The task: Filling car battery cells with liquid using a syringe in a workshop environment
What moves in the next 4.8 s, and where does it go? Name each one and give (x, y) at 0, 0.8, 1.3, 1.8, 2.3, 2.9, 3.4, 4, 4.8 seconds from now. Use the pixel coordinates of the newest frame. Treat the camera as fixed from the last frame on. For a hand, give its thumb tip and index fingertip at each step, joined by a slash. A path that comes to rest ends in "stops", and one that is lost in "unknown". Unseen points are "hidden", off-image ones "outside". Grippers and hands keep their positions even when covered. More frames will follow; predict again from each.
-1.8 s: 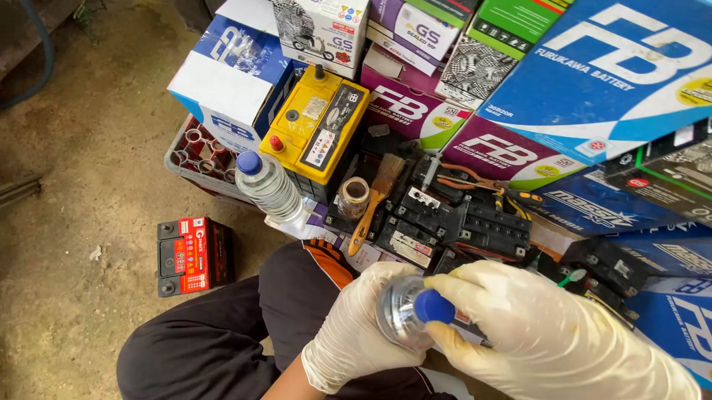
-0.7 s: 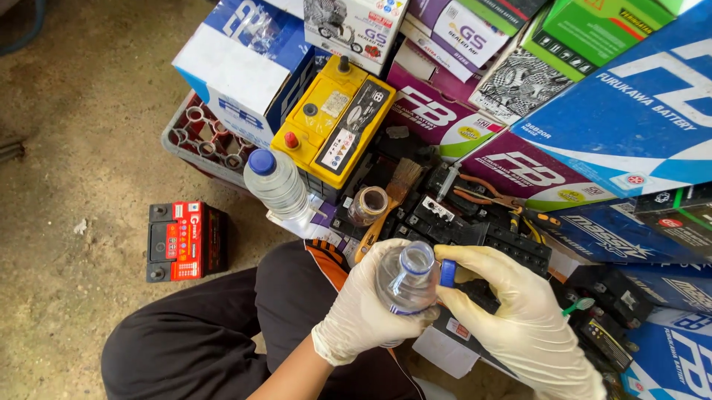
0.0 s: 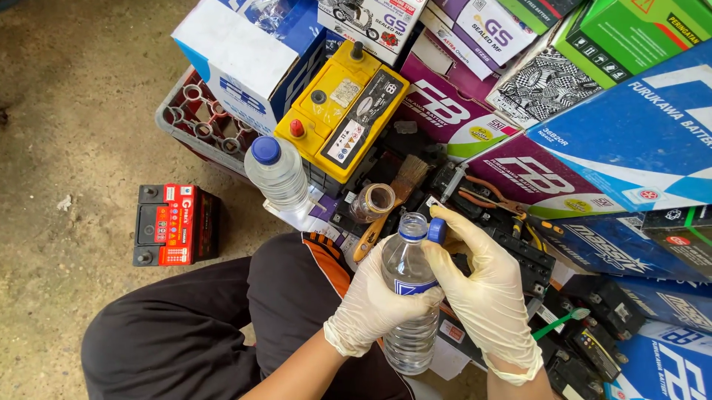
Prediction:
clear plastic water bottle: (411, 298) (409, 291) (409, 292) (410, 292) (410, 292) (407, 289) (442, 304) outside outside
blue bottle cap: (436, 231) (418, 209) (418, 209) (417, 208) (418, 206) (417, 205) (485, 290) outside outside
left hand: (444, 289)/(431, 252) (440, 265)/(428, 233) (437, 262)/(428, 231) (436, 261)/(425, 231) (438, 262)/(427, 228) (437, 259)/(428, 229) (465, 342)/(453, 268) outside outside
right hand: (427, 246)/(432, 210) (413, 225)/(415, 192) (411, 223)/(414, 191) (411, 223)/(415, 191) (411, 221)/(415, 190) (410, 220)/(414, 190) (484, 310)/(478, 259) outside outside

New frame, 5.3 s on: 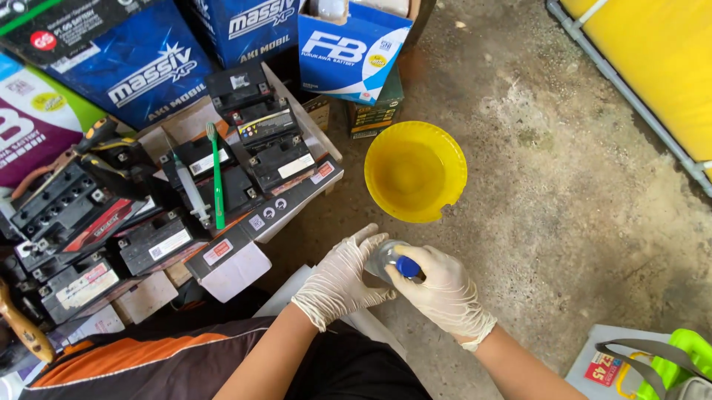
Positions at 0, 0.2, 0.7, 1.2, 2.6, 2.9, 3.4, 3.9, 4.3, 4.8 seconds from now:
clear plastic water bottle: (384, 260) (409, 256) (441, 228) (434, 223) hidden hidden hidden hidden hidden hidden
blue bottle cap: (407, 267) (435, 255) (462, 227) (453, 217) hidden hidden hidden hidden hidden hidden
left hand: (393, 299)/(387, 236) (402, 292)/(392, 239) (421, 291)/(415, 242) (424, 275)/(413, 238) outside outside outside outside outside outside
right hand: (391, 268)/(394, 250) (420, 257)/(425, 243) (450, 223)/(453, 218) (443, 213)/(448, 211) outside outside outside outside outside outside

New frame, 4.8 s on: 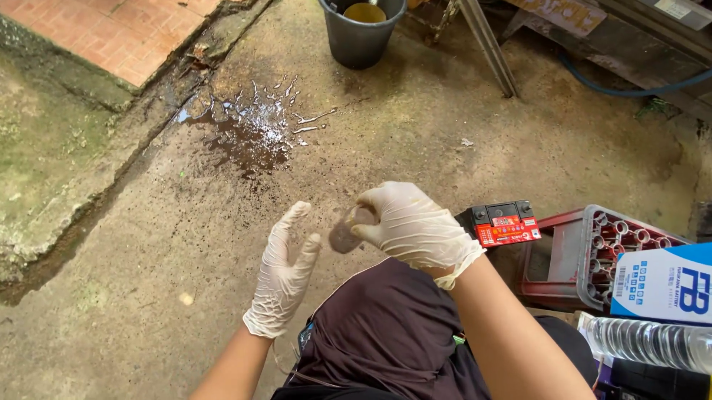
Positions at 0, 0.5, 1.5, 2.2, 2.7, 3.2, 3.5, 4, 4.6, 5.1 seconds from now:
small clear bottle with yellow neck ring: (352, 228) (336, 208) (316, 202) (332, 184) (324, 195) (336, 196) (344, 181) (311, 216) (286, 221) (252, 227)
left hand: (317, 231)/(302, 199) (266, 213)/(263, 192) (244, 204)/(240, 187) (235, 199)/(229, 180) (230, 202)/(229, 181) (233, 202)/(229, 182) (235, 200)/(233, 183) (330, 243)/(307, 191) (309, 248)/(283, 221) (258, 230)/(251, 229)
right hand: (355, 225)/(363, 222) (343, 205)/(349, 200) (318, 199)/(316, 186) (333, 196)/(325, 174) (337, 192)/(328, 177) (347, 197)/(339, 185) (352, 179)/(352, 195) (317, 211)/(297, 194) (300, 238)/(302, 199) (260, 269)/(263, 227)

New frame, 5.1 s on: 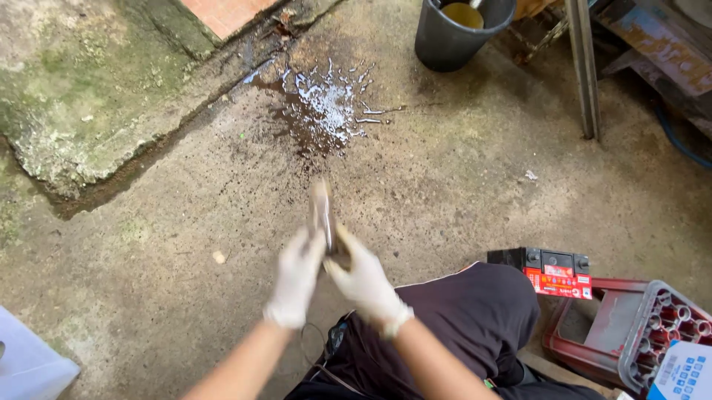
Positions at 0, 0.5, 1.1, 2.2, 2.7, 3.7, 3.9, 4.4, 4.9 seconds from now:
small clear bottle with yellow neck ring: (323, 220) (289, 150) (287, 169) (340, 186) (389, 193) outside outside outside outside
left hand: (331, 226)/(317, 220) (281, 136)/(286, 152) (277, 158)/(286, 171) (347, 209)/(337, 186) (381, 223)/(391, 193) outside outside outside outside
right hand: (318, 263)/(329, 220) (329, 251)/(335, 218) (327, 256)/(329, 228) (372, 238)/(377, 206) (396, 242)/(419, 202) outside outside outside outside

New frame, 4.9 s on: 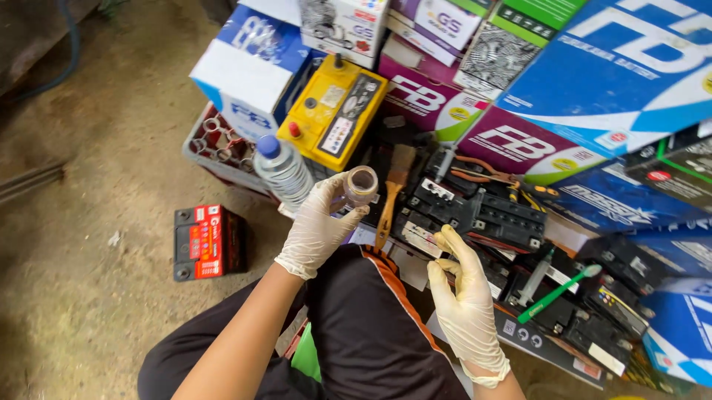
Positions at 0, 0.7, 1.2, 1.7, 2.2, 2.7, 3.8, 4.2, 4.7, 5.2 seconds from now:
small clear bottle with yellow neck ring: (356, 190) (365, 188) (366, 187) (366, 187) (346, 183) (339, 179) (345, 170) (334, 169) (339, 172) (346, 172)
wooden-handled paintbrush: (393, 192) (393, 192) (393, 192) (396, 187) (423, 185) (408, 226) (399, 220) (403, 220) (404, 218) (388, 214)
left hand: (366, 211)/(362, 174) (373, 208)/(356, 170) (336, 246)/(325, 223) (381, 210)/(339, 161) (365, 192)/(341, 161) (364, 183)/(339, 160) (366, 176)/(342, 150) (354, 172)/(328, 146) (361, 173)/(337, 150) (366, 176)/(345, 151)
right hand: (435, 266)/(446, 228) (454, 287)/(463, 253) (455, 291)/(454, 260) (372, 229)/(392, 205) (434, 234)/(431, 204) (429, 242)/(423, 228) (420, 236)/(414, 226) (426, 234)/(419, 225) (427, 233)/(418, 222) (407, 223)/(401, 214)

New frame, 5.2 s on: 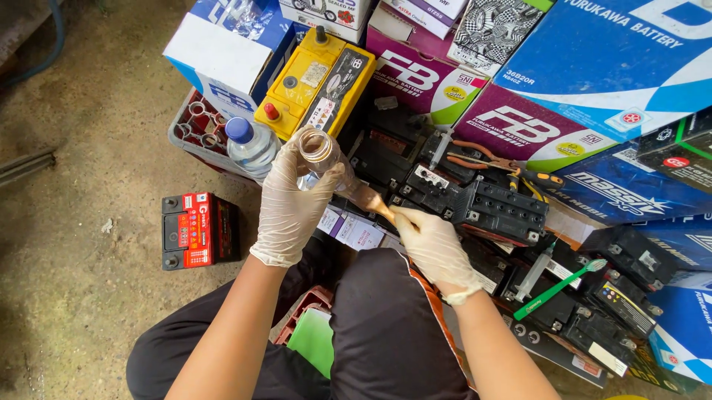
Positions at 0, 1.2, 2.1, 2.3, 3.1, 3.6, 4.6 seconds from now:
small clear bottle with yellow neck ring: (325, 160) (344, 175) (349, 176) (355, 179) stops
wooden-handled paintbrush: (376, 204) (398, 149) (388, 156) stops
left hand: (346, 164)/(322, 136) (365, 180)/(335, 141) (372, 190)/(332, 151) (365, 201)/(321, 165) (409, 266)/(414, 244) (427, 279)/(437, 262) (504, 270)/(518, 253)
right hand: (394, 215)/(389, 205) (408, 178)/(408, 160) (389, 192)/(392, 173) (405, 209)/(403, 190) (456, 324)/(446, 309) (454, 288)/(443, 289) (644, 319)/(628, 292)

